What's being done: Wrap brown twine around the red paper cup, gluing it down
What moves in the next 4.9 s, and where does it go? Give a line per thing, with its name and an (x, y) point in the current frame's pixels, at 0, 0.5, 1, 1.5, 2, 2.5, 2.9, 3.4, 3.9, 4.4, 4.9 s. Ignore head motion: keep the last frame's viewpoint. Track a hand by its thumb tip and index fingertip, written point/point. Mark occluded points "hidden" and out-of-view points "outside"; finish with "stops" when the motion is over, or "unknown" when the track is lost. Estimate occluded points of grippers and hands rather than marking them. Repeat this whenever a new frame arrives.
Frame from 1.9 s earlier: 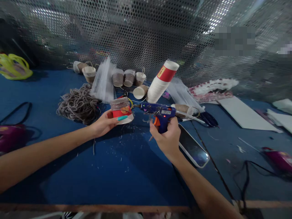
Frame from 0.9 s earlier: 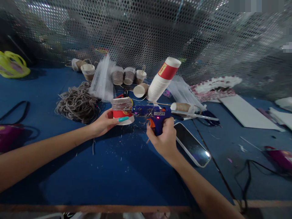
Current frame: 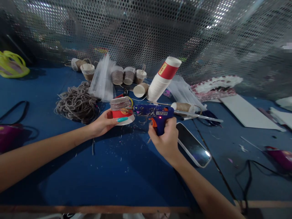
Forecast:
red paper cup partly wrapped in twine: (122, 111) (122, 111) (121, 111) (122, 112) (124, 115) (124, 116) (124, 117) (124, 118) (123, 118) (123, 119) (121, 119)
left hand: (122, 120)/(123, 110) (122, 120)/(123, 109) (121, 122)/(123, 109) (121, 121)/(123, 110) (118, 118)/(125, 114) (115, 118)/(125, 114) (115, 120)/(125, 114) (114, 119)/(125, 116) (112, 121)/(124, 118) (109, 122)/(122, 119) (105, 120)/(122, 119)
right hand: (150, 124)/(161, 122) (151, 124)/(162, 122) (153, 123)/(164, 122) (150, 117)/(163, 118) (152, 124)/(159, 118) (138, 144)/(140, 144) (140, 141)/(142, 143) (141, 145)/(141, 147) (147, 144)/(145, 147) (147, 144)/(143, 149) (162, 132)/(155, 147)

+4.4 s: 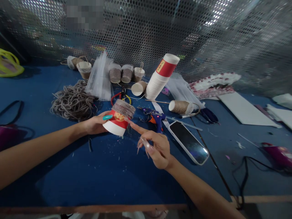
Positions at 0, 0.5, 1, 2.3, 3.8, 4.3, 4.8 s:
red paper cup partly wrapped in twine: (120, 117) (118, 118) (123, 127) (126, 117) stops
left hand: (106, 120)/(119, 118) (102, 119)/(119, 118) (114, 132)/(126, 124) (120, 129)/(124, 113) (118, 128)/(128, 116) (119, 132)/(128, 118) (118, 129)/(128, 118)
right hand: (144, 143)/(140, 147) (159, 131)/(153, 145) (122, 147)/(147, 111) (140, 137)/(147, 141) (142, 138)/(145, 142) stops

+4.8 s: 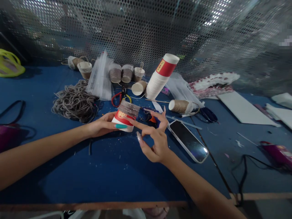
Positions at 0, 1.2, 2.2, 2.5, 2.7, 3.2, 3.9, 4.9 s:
red paper cup partly wrapped in twine: (126, 117) (120, 112) stops
blue hot glue gun: (152, 116) (154, 113) (154, 111) (154, 111) (154, 111) (155, 111) (156, 110) (158, 109)
left hand: (119, 127)/(129, 117) (120, 125)/(125, 112) (119, 119)/(124, 110) (119, 119)/(124, 109) (119, 119)/(124, 110) (119, 119)/(124, 109) (116, 120)/(124, 110) (116, 123)/(124, 110)
right hand: (141, 138)/(143, 141) (150, 118)/(156, 122) (145, 122)/(160, 120) (146, 122)/(161, 121) (147, 122)/(161, 121) (147, 122)/(162, 121) (149, 122)/(163, 120) (151, 119)/(166, 118)

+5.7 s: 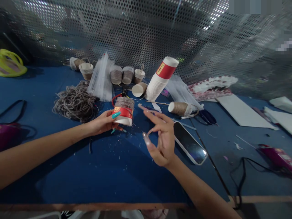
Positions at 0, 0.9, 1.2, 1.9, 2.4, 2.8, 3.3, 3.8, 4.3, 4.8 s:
red paper cup partly wrapped in twine: (123, 111) (124, 114) (124, 116) (124, 117) (124, 117) (124, 119) (123, 118) stops
left hand: (115, 116)/(123, 116) (119, 120)/(125, 115) (119, 124)/(126, 116) (117, 123)/(126, 119) (116, 123)/(126, 118) (114, 124)/(125, 121) (112, 123)/(123, 122) (110, 121)/(121, 121) stops
right hand: (147, 136)/(151, 133) (144, 134)/(147, 138) (140, 138)/(144, 141) (142, 140)/(145, 143) (143, 138)/(145, 141) (144, 141)/(144, 143) (145, 141)/(145, 145) (146, 143)/(144, 145) (144, 144)/(141, 144) (143, 140)/(140, 140)

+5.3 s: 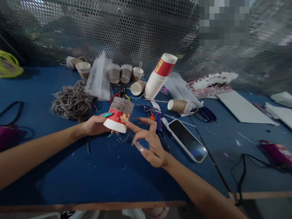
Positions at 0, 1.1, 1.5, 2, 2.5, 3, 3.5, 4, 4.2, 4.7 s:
red paper cup partly wrapped in twine: (119, 115) (118, 114) (118, 113) (119, 114) (122, 121) (125, 126) (126, 117) (117, 111) stops
blue hot glue gun: (155, 114) (155, 114) (155, 114) (155, 114) (155, 114) (155, 114) (155, 114) (154, 113) (154, 113) (158, 106)
left hand: (105, 119)/(120, 121) (105, 116)/(122, 122) (104, 116)/(122, 121) (105, 113)/(123, 121) (109, 124)/(123, 123) (114, 134)/(127, 129) (120, 127)/(127, 118) (116, 120)/(123, 112) (118, 124)/(124, 113) (116, 123)/(123, 113)
right hand: (138, 147)/(135, 146) (140, 143)/(137, 142) (141, 142)/(137, 143) (153, 115)/(149, 127) (121, 149)/(141, 109) (125, 138)/(141, 109) (124, 136)/(142, 106) (149, 112)/(163, 115) (147, 116)/(157, 120) (149, 110)/(157, 117)

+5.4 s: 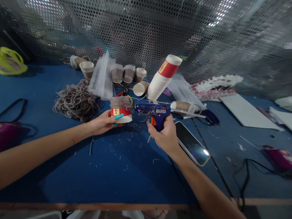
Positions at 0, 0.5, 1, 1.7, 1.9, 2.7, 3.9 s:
blue hot glue gun: (156, 112) (156, 112) (156, 112) (157, 111) (158, 111) (163, 109) (158, 119)
left hand: (120, 119)/(123, 111) (120, 119)/(124, 111) (120, 119)/(124, 112) (118, 120)/(124, 112) (117, 120)/(124, 112) (119, 119)/(124, 110) (118, 114)/(127, 117)
right hand: (147, 122)/(156, 115) (148, 122)/(157, 117) (148, 123)/(158, 117) (149, 122)/(159, 117) (149, 122)/(159, 118) (150, 113)/(162, 115) (137, 140)/(139, 139)

